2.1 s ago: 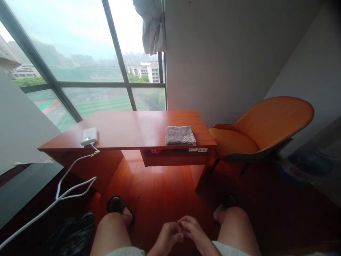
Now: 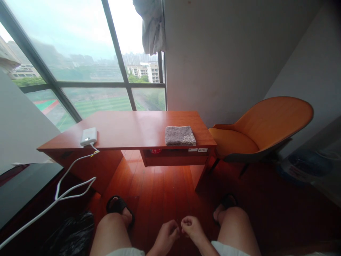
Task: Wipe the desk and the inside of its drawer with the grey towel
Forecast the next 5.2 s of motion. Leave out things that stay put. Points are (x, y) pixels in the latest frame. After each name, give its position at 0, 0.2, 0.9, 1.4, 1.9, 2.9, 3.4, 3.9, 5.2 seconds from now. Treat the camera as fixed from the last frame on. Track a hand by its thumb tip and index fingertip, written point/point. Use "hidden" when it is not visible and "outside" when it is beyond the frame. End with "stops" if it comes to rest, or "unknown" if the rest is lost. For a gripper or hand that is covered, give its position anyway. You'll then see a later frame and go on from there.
left hand: (178, 230)/(179, 235) (178, 230)/(179, 235) (178, 231)/(179, 235) (177, 231)/(179, 235) (179, 229)/(179, 235) (176, 221)/(177, 219) stops
right hand: (179, 223)/(181, 226) (179, 222)/(181, 225) (183, 225)/(182, 225) (183, 229)/(182, 228) (182, 228)/(181, 226) (181, 229)/(177, 218) (180, 230)/(178, 217) (181, 233)/(176, 217) (181, 233)/(176, 216)

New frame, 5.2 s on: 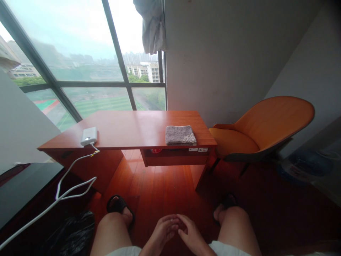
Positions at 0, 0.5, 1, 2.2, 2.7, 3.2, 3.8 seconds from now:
wooden desk drawer: (176, 160) (176, 160) (176, 160) (176, 160) (176, 160) (178, 165) (180, 171)
left hand: (175, 221)/(177, 217) (175, 225)/(177, 215) (175, 224)/(178, 215) (184, 139)/(183, 134) (186, 149)/(186, 133) stops
right hand: (181, 233)/(177, 216) (183, 234)/(176, 215) (182, 232)/(178, 215) (186, 226)/(182, 225) (187, 193)/(185, 193) unknown

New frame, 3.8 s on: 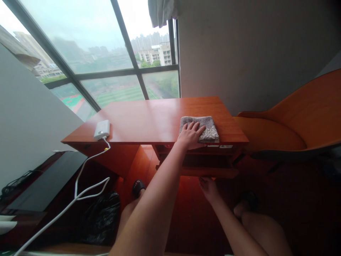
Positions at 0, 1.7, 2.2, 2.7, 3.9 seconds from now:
grey towel: (199, 130) (195, 177) (193, 175) (205, 172) (177, 161)
wooden desk drawer: (196, 169) (201, 202) (199, 202) hidden (198, 198)
left hand: (207, 146)/(206, 127) (194, 188)/(200, 180) (195, 187)/(200, 178) (216, 190)/(216, 171) (180, 166)/(183, 153)
right hand: (203, 178)/(205, 176) (213, 240)/(214, 234) (213, 239)/(216, 239) unknown

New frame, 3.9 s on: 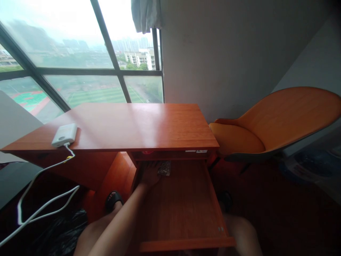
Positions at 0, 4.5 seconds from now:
left hand: (159, 174)/(162, 160) (165, 183)/(167, 167)

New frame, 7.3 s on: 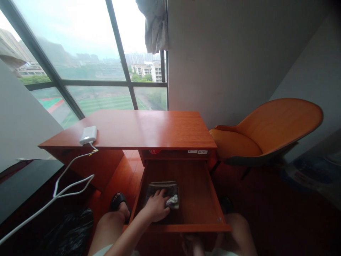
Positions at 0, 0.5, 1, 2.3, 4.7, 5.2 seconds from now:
grey towel: (163, 195) (161, 212) (199, 210) (202, 209) (194, 167) (199, 183)
left hand: (169, 210)/(172, 199) (160, 209)/(155, 213) (211, 221)/(203, 221) (214, 217)/(208, 215) (202, 167)/(202, 161) (209, 199)/(215, 183)

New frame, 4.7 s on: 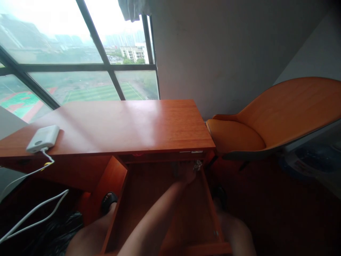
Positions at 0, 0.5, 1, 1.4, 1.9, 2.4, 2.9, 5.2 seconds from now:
grey towel: (188, 169) (192, 192) (192, 205) (180, 169) (185, 169) (194, 196) (191, 224) (135, 235)
left hand: (196, 169)/(197, 161) (204, 213)/(212, 193) (202, 224)/(207, 194) (189, 166)/(189, 160) (198, 162)/(197, 156) (208, 202)/(210, 182) (198, 247)/(206, 228) (117, 251)/(121, 247)
right hand: (219, 206)/(220, 214) (227, 205)/(228, 208) (220, 203)/(222, 203) (223, 212)/(221, 214) (223, 211)/(223, 217) (225, 205)/(226, 205) (224, 225)/(224, 215) (179, 255)/(182, 251)

